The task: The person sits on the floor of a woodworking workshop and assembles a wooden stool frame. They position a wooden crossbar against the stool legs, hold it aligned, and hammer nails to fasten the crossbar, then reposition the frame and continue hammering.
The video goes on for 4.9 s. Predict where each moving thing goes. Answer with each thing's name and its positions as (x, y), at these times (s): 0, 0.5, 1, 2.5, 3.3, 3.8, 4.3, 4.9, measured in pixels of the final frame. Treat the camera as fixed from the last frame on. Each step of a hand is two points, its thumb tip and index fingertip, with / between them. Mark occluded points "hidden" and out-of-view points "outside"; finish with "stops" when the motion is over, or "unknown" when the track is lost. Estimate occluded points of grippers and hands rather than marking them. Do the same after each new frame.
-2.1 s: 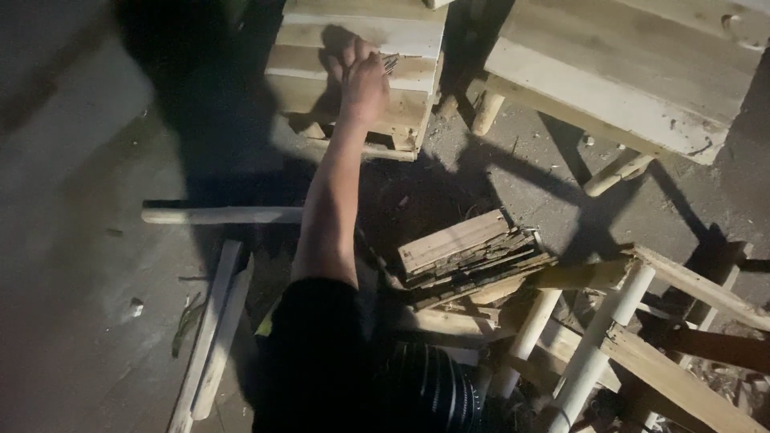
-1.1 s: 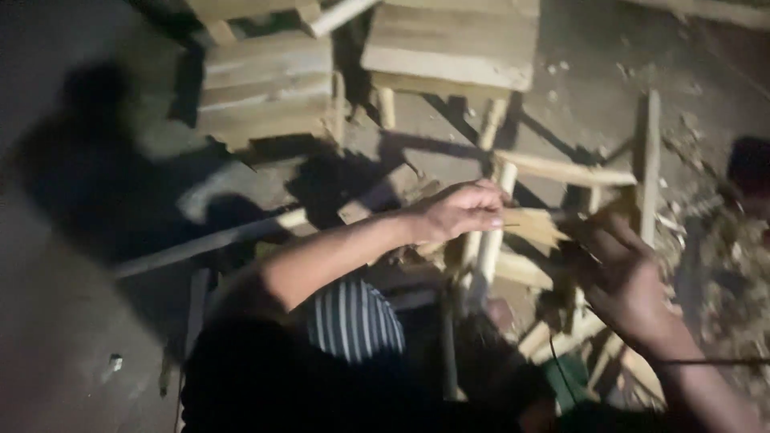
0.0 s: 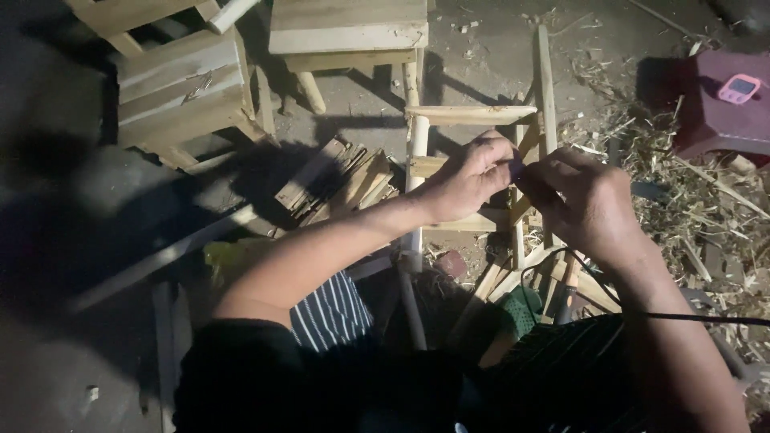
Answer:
flat wooden crossbar: (457, 170) (457, 170) (480, 183) (498, 161) (472, 184) stops
left hand: (515, 169)/(514, 169) (491, 152)/(484, 160) (422, 180)/(424, 154) (503, 174)/(502, 151) (495, 194)/(496, 176) (493, 193)/(492, 174) (518, 199)/(508, 174) (506, 190)/(517, 172)
right hand: (535, 191)/(528, 174) (534, 180)/(527, 169) (593, 187)/(587, 183) (540, 221)/(541, 221) (526, 223)/(527, 225) (525, 220)/(524, 221) (538, 212)/(536, 209) (572, 192)/(571, 192)

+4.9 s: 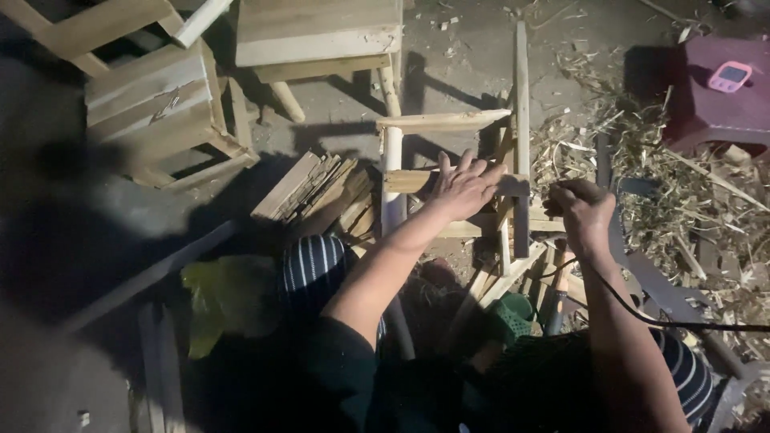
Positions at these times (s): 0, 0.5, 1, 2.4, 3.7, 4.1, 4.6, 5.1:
left hand: (491, 187)/(502, 169) (502, 196)/(517, 177) (512, 195)/(515, 178) (508, 190)/(522, 175) (511, 185)/(522, 178) (506, 180)/(522, 176) (509, 182)/(525, 176) (517, 183)/(527, 183)
right hand: (556, 188)/(555, 187) (547, 176)/(549, 175) (542, 167)/(546, 168) (526, 189)/(524, 183) (530, 186)/(526, 182) (532, 184)/(530, 180) (535, 180)/(529, 173) (544, 184)/(543, 178)

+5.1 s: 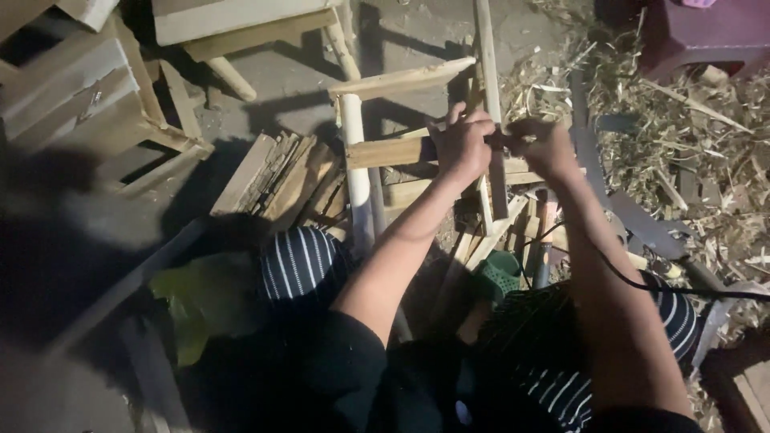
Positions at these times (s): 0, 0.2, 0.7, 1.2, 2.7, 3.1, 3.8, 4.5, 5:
claw hammer with orange handle: (547, 225) (547, 225) (547, 225) (549, 225) (528, 170) (517, 174) (539, 155) (536, 157) (546, 150)
left hand: (484, 139)/(494, 138) (497, 136)/(492, 138) (498, 132)/(496, 138) (498, 137)/(494, 142) (500, 132)/(488, 135) (500, 131)/(487, 127) (494, 129)/(486, 134) (495, 131)/(487, 134) (500, 134)/(494, 134)
right hand: (510, 138)/(509, 131) (585, 103)/(591, 79) (515, 189)/(509, 193) (550, 245)/(553, 255) (578, 184)/(576, 182) (570, 179)/(577, 195) (585, 190)/(582, 169) (583, 189)/(582, 167) (587, 194)/(591, 167)

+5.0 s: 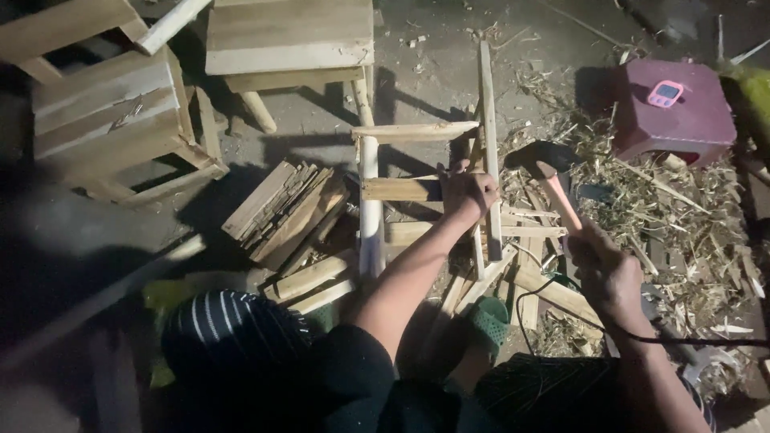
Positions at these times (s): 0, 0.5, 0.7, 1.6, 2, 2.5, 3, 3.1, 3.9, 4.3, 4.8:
claw hammer with orange handle: (558, 195) (622, 191) (599, 200) (546, 204) (541, 210) (563, 206) (553, 210) (568, 202) (568, 201) (559, 200) (537, 209)
left hand: (497, 193)/(491, 192) (489, 197)/(490, 196) (484, 200)/(485, 182) (481, 193)/(490, 188) (487, 206)/(480, 190) (492, 208)/(487, 191) (494, 207)/(484, 197) (491, 208)/(482, 198) (483, 203)/(477, 186) (481, 198)/(481, 180) (481, 206)/(482, 201)
right hand: (574, 248)/(576, 225) (605, 238)/(608, 217) (593, 238)/(594, 213) (560, 225)/(560, 204) (549, 237)/(554, 214) (567, 239)/(560, 236) (558, 236)/(550, 229) (568, 237)/(564, 219) (563, 241)/(560, 222) (562, 233)/(568, 209) (542, 235)/(550, 222)

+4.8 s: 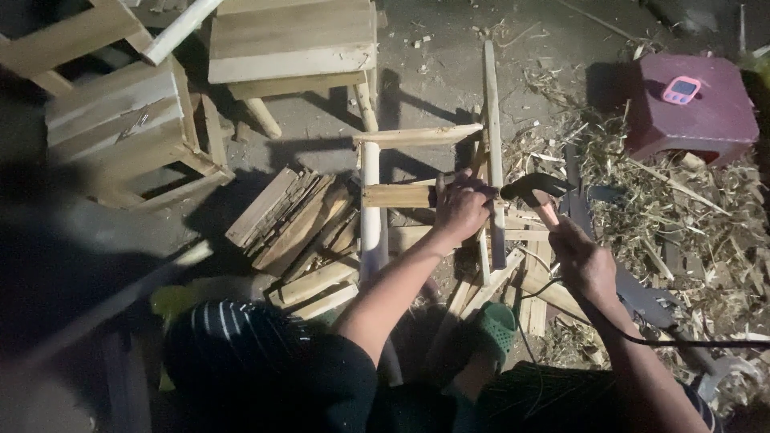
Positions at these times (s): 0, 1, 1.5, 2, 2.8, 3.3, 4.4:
claw hammer with orange handle: (545, 210) (541, 207) (537, 207) (543, 208) (584, 202) (542, 210) (551, 202)
left hand: (487, 206)/(489, 201) (500, 197)/(495, 203) (491, 206)/(489, 210) (493, 208)/(492, 209) (488, 197)/(493, 197) (490, 201)/(493, 198) (484, 184)/(493, 181)
right hand: (551, 238)/(558, 224) (546, 233)/(552, 212) (542, 234)/(545, 214) (547, 232)/(552, 215) (590, 231)/(596, 206) (547, 234)/(552, 218) (557, 231)/(556, 216)

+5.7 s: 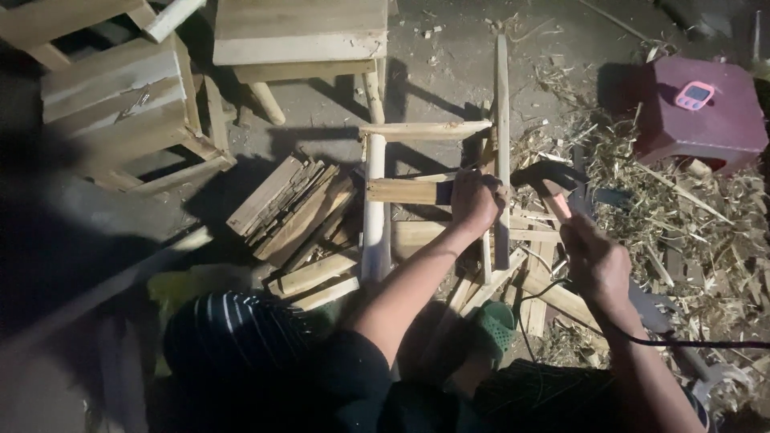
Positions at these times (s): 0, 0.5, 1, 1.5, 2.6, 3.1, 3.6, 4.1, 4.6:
claw hammer with orange handle: (559, 204) (566, 201) (554, 203) (554, 201) (594, 197) (576, 250) (538, 298) (536, 308) (537, 293)
left hand: (503, 197)/(501, 194) (499, 189)/(509, 199) (481, 198)/(482, 195) (493, 203)/(494, 191) (489, 200)/(497, 187) (467, 192)/(476, 158) (364, 233)/(359, 200) (352, 234)/(345, 206) (379, 218)/(359, 196)
right hand: (561, 232)/(566, 217) (575, 225)/(575, 210) (563, 229)/(564, 212) (561, 227)/(566, 211) (601, 219)/(602, 202) (574, 246)/(585, 254) (543, 303)/(545, 303) (525, 296)/(526, 301) (477, 241)/(484, 244)

